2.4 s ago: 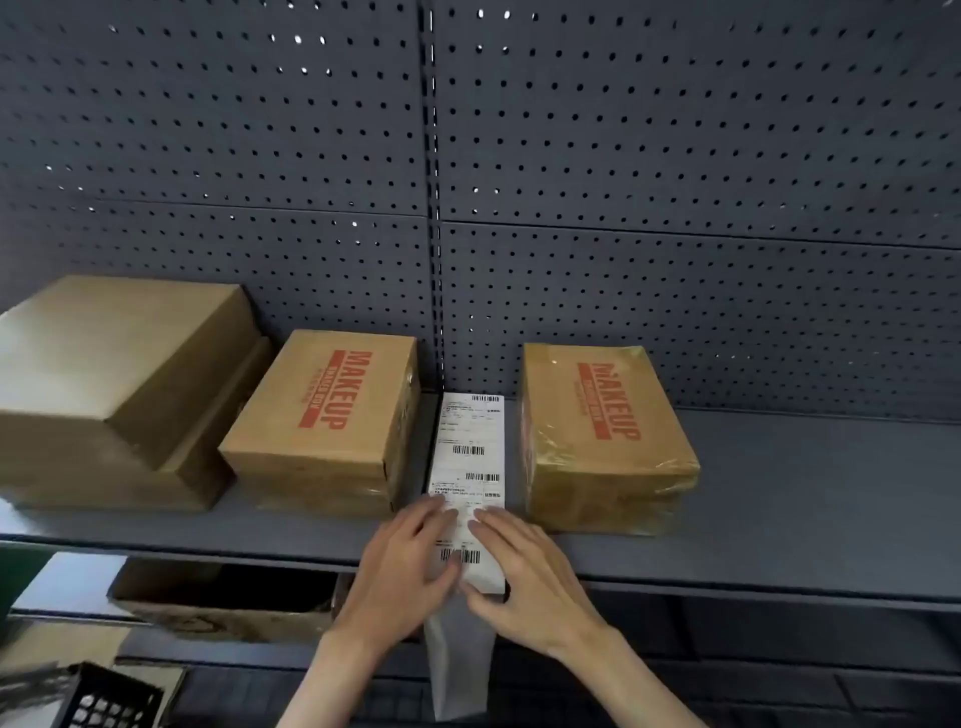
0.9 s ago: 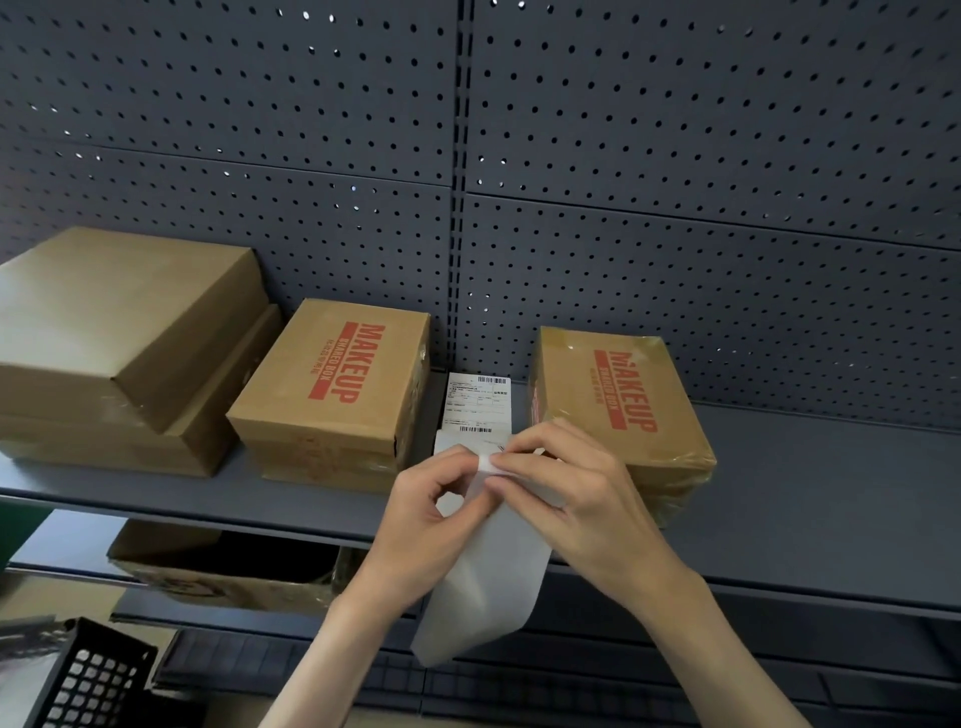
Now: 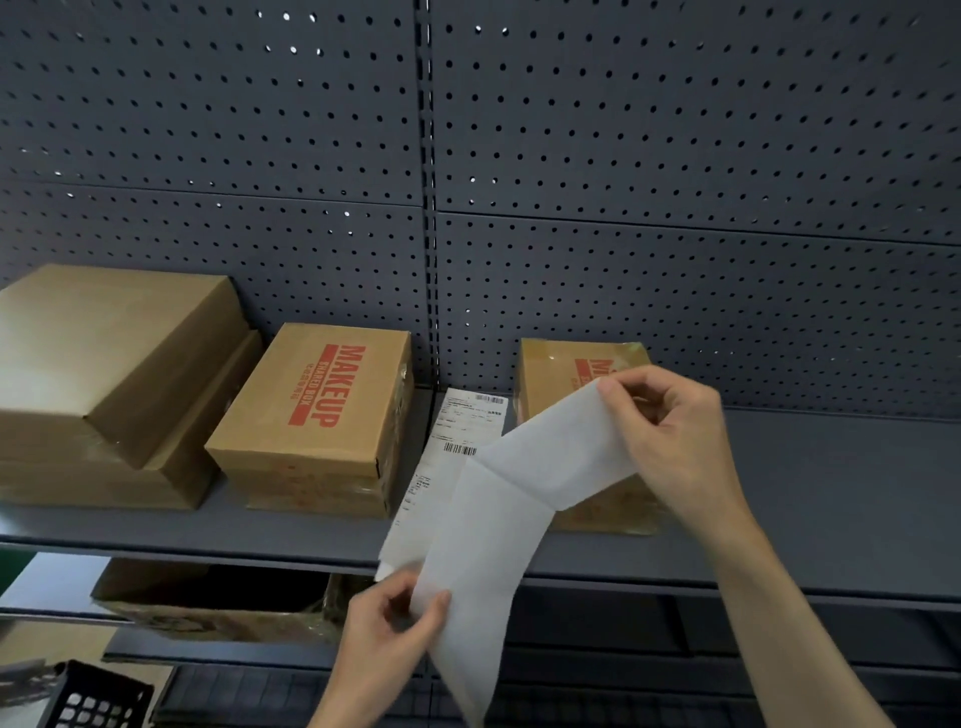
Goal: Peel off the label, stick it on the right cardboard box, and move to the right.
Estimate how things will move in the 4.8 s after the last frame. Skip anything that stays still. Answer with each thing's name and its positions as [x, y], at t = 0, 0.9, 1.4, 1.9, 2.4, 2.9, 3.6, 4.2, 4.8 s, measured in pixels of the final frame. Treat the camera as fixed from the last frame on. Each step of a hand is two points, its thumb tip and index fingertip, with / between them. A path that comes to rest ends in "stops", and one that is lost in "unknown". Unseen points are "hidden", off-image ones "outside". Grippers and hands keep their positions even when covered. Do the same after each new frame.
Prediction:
strip of labels on white backing paper: [468, 548] [442, 537] stops
white shipping label: [559, 446] [623, 432] [598, 505] [612, 431] [613, 399] [599, 386] [598, 387] [597, 394] [594, 394]
white shipping label: [467, 425] [565, 366] stops
left hand: [454, 595]/[455, 579] [517, 422]/[540, 446] [582, 424]/[573, 398] [601, 335]/[597, 322] [563, 315]/[559, 330] [563, 340]/[555, 345] [565, 348]/[559, 349] [571, 354]/[556, 352] [559, 336]/[531, 322]
right hand: [603, 384]/[594, 392] [670, 414]/[657, 416] [571, 598]/[592, 566] [656, 448]/[656, 451] [656, 417]/[656, 418] [628, 430]/[640, 406] [616, 430]/[634, 399] [619, 424]/[660, 382] [627, 416]/[642, 405]

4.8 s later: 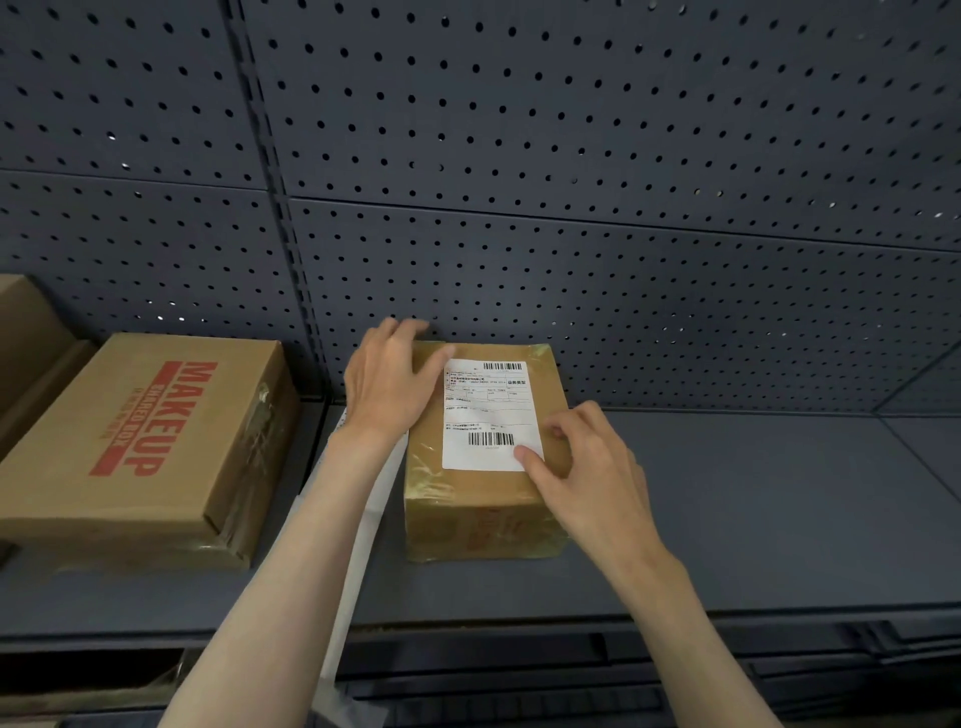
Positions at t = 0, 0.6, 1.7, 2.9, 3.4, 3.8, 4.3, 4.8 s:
white shipping label: [490, 414] [486, 414] [482, 414] [479, 406] [480, 404] [475, 404] [472, 405] [487, 409]
left hand: [452, 346]/[425, 328] [497, 507]/[492, 453] [473, 448]/[469, 390] [461, 384]/[456, 344] [466, 384]/[456, 345] [469, 418]/[471, 375] [428, 431]/[406, 382] [456, 465]/[416, 417]
right hand: [520, 444]/[540, 427] [517, 492]/[513, 447] [519, 452]/[510, 405] [498, 382]/[489, 347] [497, 393]/[493, 358] [500, 429]/[488, 387] [528, 434]/[538, 388] [512, 468]/[551, 424]

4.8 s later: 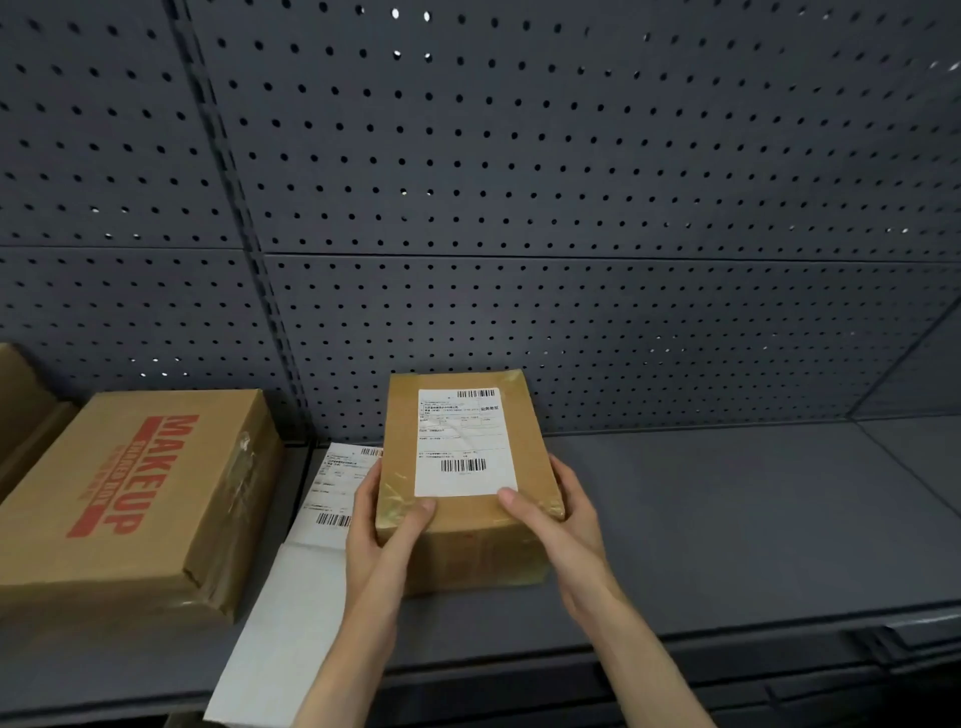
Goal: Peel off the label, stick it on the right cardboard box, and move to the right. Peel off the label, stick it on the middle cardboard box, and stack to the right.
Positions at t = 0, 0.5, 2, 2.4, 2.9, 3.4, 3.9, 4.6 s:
tape-wrapped cardboard box: [467, 480] [684, 475] [819, 458] [818, 437] stops
cardboard box with red MAKEUP print: [135, 503] [135, 503] [135, 503] [135, 503] [135, 503] [135, 503] [135, 503] [189, 496]
strip of labels on white backing paper: [300, 593] [300, 593] [300, 593] [300, 593] [300, 593] [329, 608] [313, 620] [319, 593]
white shipping label: [463, 441] [714, 438] [937, 421] [925, 419] stops
left hand: [436, 499]/[394, 454] [724, 503]/[655, 453] [866, 461]/[854, 450] [642, 514]/[603, 487] [329, 582]/[325, 553] [317, 645]/[314, 626] [256, 599]/[263, 581] outside
right hand: [490, 498]/[528, 451] [792, 500]/[765, 450] outside [769, 509]/[761, 470] [439, 597]/[457, 553] [324, 648]/[338, 564] [310, 645]/[329, 565] [67, 577]/[202, 484]

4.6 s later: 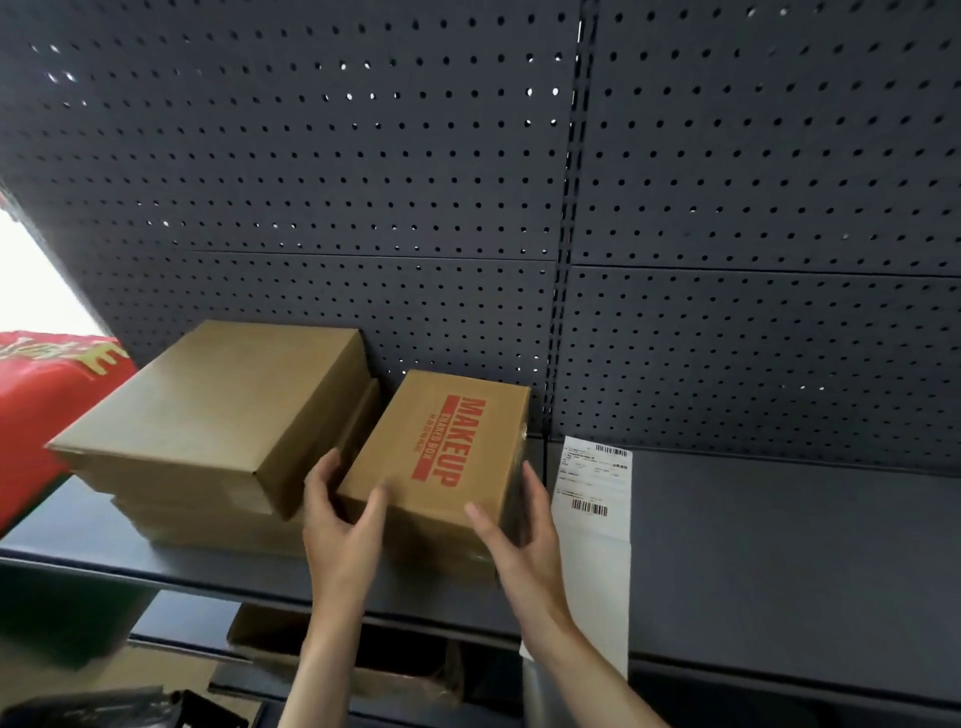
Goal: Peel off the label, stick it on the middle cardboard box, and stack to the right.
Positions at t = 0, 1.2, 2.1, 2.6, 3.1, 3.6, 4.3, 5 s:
cardboard box with red MAKEUP print: [443, 468] [835, 504] [855, 507] stops
strip of labels on white backing paper: [590, 563] [590, 563] [590, 563] [595, 611] [620, 604] [626, 613] [656, 630] [609, 597]
white shipping label: [595, 482] [595, 482] [595, 482] [593, 489] [607, 481] [612, 545] [623, 544] [636, 516]
left hand: [386, 481]/[341, 448] [874, 547]/[793, 500] [596, 576]/[573, 549] [589, 579]/[571, 555] [592, 521]/[581, 544] [621, 543]/[611, 555] [639, 554]/[652, 552] [596, 588]/[581, 617]
right hand: [457, 511]/[515, 457] [959, 556]/[927, 488] [656, 616]/[643, 578] [599, 571]/[591, 537] [662, 558]/[640, 533] [656, 584]/[647, 550] [612, 546]/[602, 542] [673, 457]/[664, 476]

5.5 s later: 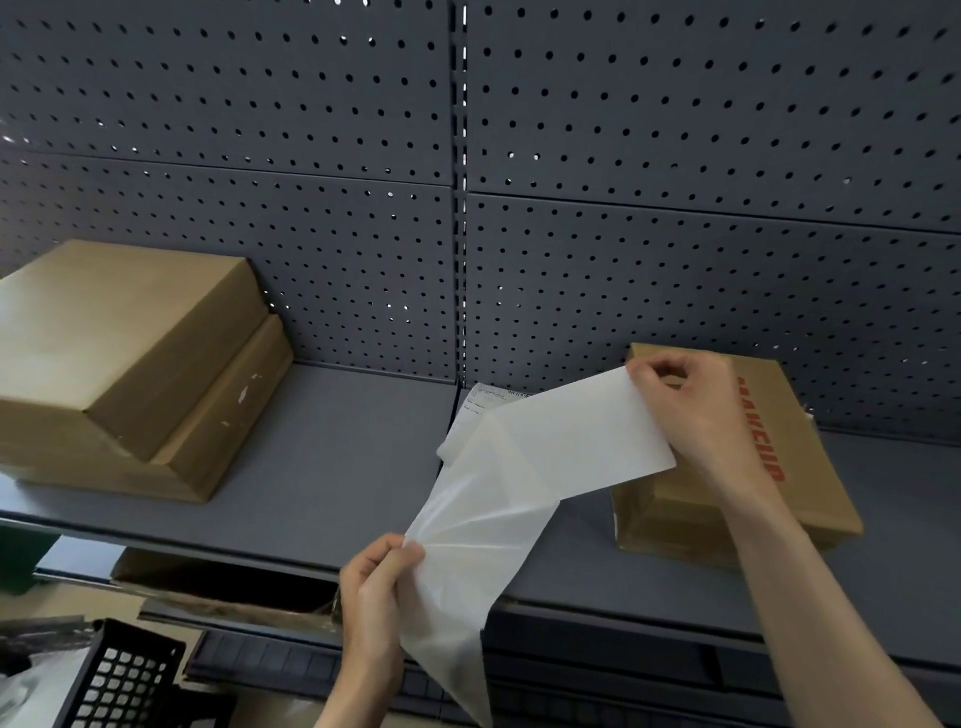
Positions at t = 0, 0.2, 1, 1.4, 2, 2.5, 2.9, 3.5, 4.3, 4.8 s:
strip of labels on white backing paper: [473, 540] [475, 542] [482, 499] stops
white shipping label: [589, 432] [614, 422] [679, 383] [655, 405] [709, 402] [734, 410] [729, 410] [727, 409] [723, 424] [720, 425]
left hand: [424, 556]/[409, 581] [422, 562]/[411, 588] [519, 411]/[525, 413] [624, 360]/[624, 370] [664, 347]/[671, 348] [707, 387]/[696, 352] [698, 393]/[686, 358] [700, 398]/[685, 358] [697, 378]/[663, 348] [715, 384]/[718, 354]
right hand: [635, 360]/[620, 377] [672, 346]/[655, 355] [733, 328]/[721, 337] [663, 442]/[665, 447] [760, 422]/[764, 412] [775, 457]/[790, 444] [762, 461]/[782, 440] [760, 451]/[782, 433] [764, 457]/[802, 433] [750, 394]/[725, 366]

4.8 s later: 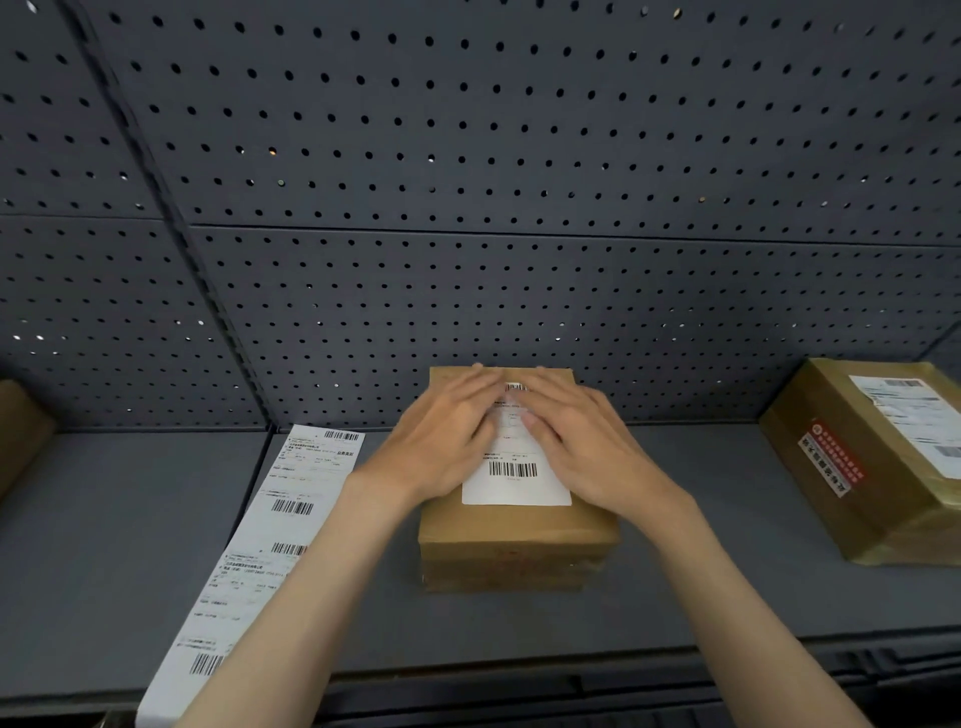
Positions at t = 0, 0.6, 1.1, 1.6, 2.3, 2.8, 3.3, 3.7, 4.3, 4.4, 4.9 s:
cardboard box with red MAKEUP print: [510, 477] [510, 477] [510, 477] [510, 477] [510, 477] [510, 477] [528, 485] [702, 463] outside outside outside
white shipping label: [514, 444] [510, 444] [509, 443] [508, 445] [511, 446] [514, 447] [525, 448] [690, 427] outside outside outside
left hand: [494, 405]/[503, 372] [487, 426]/[504, 392] [488, 474]/[510, 427] [469, 505]/[488, 454] [474, 561]/[486, 503] [420, 515]/[406, 457] [504, 519]/[453, 463] [677, 495]/[610, 434] outside outside outside
right hand: [526, 412]/[511, 384] [523, 433]/[503, 400] [527, 467]/[506, 427] [552, 499]/[528, 450] [550, 560]/[542, 493] [598, 513]/[622, 448] [558, 522]/[593, 456] [739, 495]/[751, 435] outside outside outside

